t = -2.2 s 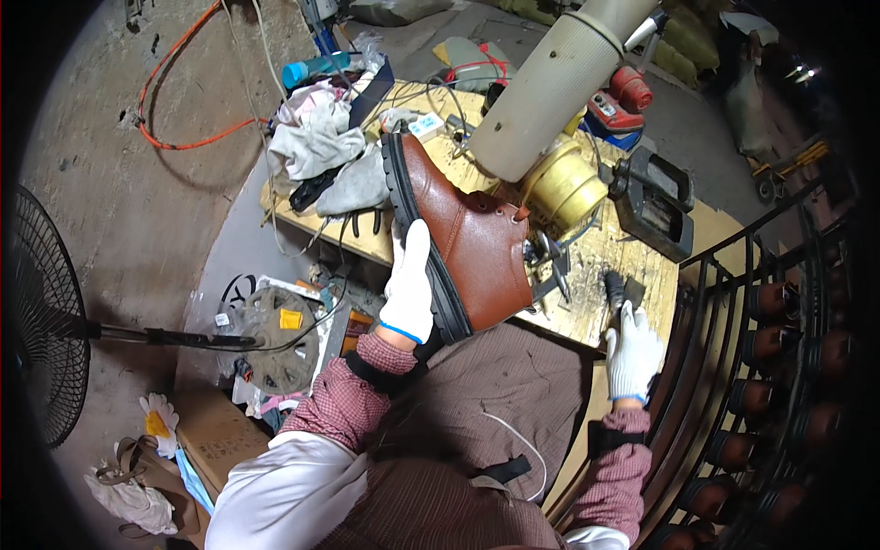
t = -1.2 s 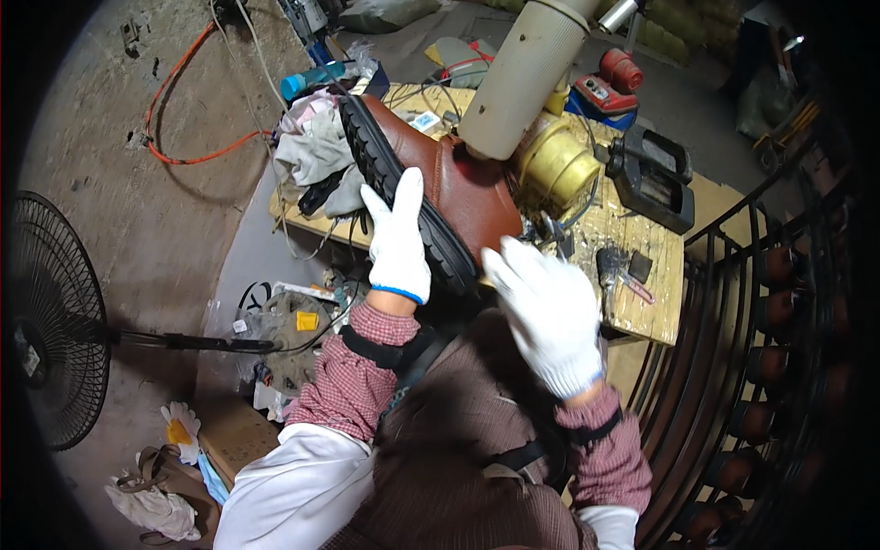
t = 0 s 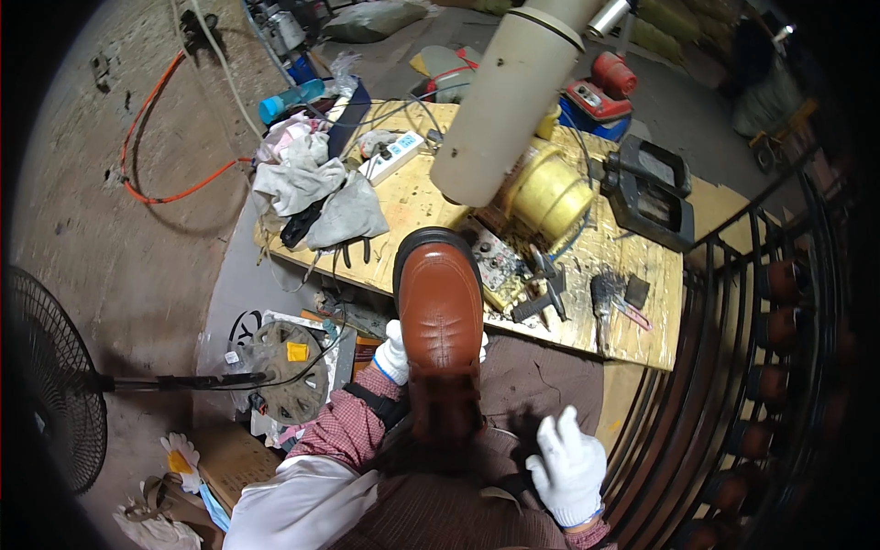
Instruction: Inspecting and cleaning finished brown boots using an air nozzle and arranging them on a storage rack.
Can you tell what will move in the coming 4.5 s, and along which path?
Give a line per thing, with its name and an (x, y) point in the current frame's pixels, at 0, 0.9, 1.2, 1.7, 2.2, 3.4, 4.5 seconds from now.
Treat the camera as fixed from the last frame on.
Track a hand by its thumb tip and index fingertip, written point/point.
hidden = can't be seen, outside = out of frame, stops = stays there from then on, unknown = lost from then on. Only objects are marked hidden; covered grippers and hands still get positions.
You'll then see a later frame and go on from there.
brown leather boot: hidden hidden hidden (569, 499) (442, 316) (457, 267) (412, 234)
left hand: (417, 310)/(454, 317) (600, 393)/(625, 373) (542, 363)/(578, 346) (458, 372)/(491, 348) (414, 312)/(439, 303) (387, 250)/(419, 237) (383, 243)/(345, 209)

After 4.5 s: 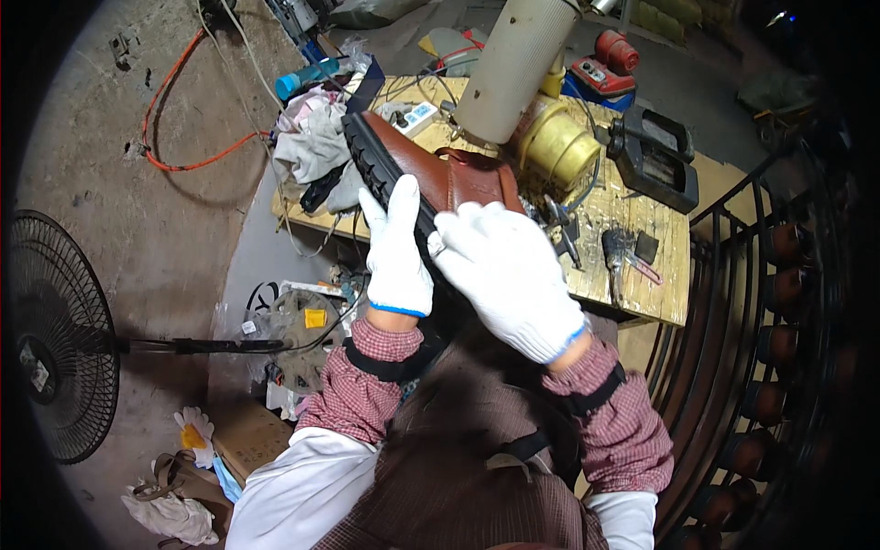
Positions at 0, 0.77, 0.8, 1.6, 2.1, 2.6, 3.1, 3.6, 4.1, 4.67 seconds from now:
brown leather boot: (433, 186) (384, 183) (388, 186) hidden hidden hidden hidden hidden hidden hidden
brown leather boot: hidden hidden hidden hidden hidden (584, 361) (447, 215) (431, 235) (464, 202) (429, 111)
left hand: (408, 188)/(369, 164) (309, 181)/(355, 174) (314, 189)/(359, 181) (622, 345)/(650, 344) (581, 303)/(617, 305) (480, 314)/(520, 308) (413, 223)/(449, 211) (378, 247)/(405, 218) (424, 197)/(450, 192) (403, 115)/(365, 121)
right hand: (471, 276)/(456, 250) (605, 423)/(627, 399) (600, 417)/(626, 389) unknown

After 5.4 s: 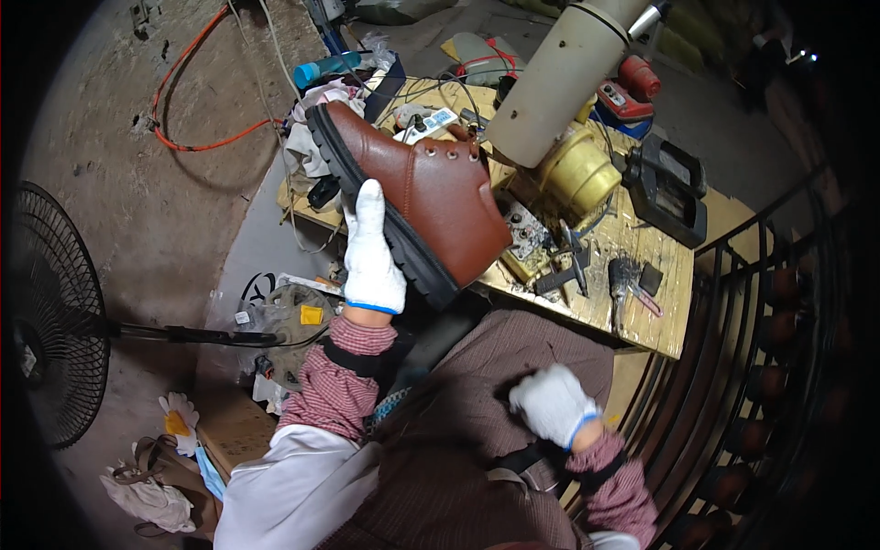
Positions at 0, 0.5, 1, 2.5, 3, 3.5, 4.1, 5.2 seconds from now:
brown leather boot: (415, 203) (443, 210) (456, 307) hidden hidden hidden hidden hidden
brown leather boot: hidden hidden hidden hidden (582, 341) (474, 229) (494, 277) (449, 167)
left hand: (369, 188)/(374, 173) (380, 198)/(423, 186) (478, 298)/(461, 242) (624, 477)/(664, 448) (558, 318)/(607, 339) (433, 231)/(483, 225) (435, 269)/(467, 259) (425, 162)/(387, 157)
right hand: (523, 404)/(523, 406) (573, 436)/(577, 427) (532, 451)/(561, 380) unknown

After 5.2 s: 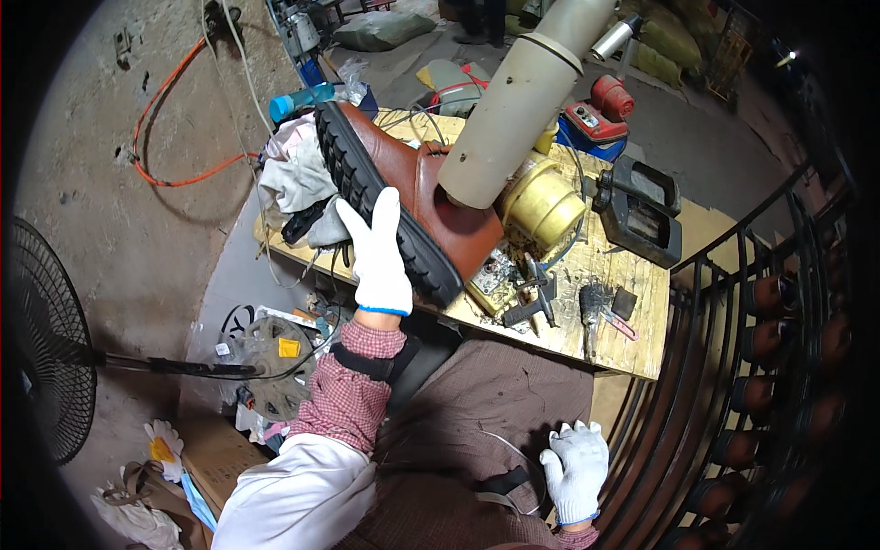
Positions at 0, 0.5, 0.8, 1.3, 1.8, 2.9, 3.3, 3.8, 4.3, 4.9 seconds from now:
brown leather boot: (410, 203) (399, 194) (399, 279) (406, 287) hidden hidden hidden hidden hidden hidden
brown leather boot: hidden hidden hidden hidden hidden hidden (696, 447) (435, 275) (417, 285) (446, 258)
left hand: (385, 201)/(351, 194) (372, 186)/(336, 185) (341, 270)/(383, 247) (402, 285)/(416, 263) (590, 477)/(640, 436) (593, 462)/(619, 444) (550, 392)/(597, 399) (392, 278)/(431, 270) (382, 288)/(429, 276) (395, 247)/(408, 229)
right hand: (544, 455)/(553, 443) (528, 448)/(539, 431) (530, 458)/(542, 444) (525, 454)/(544, 425) unknown

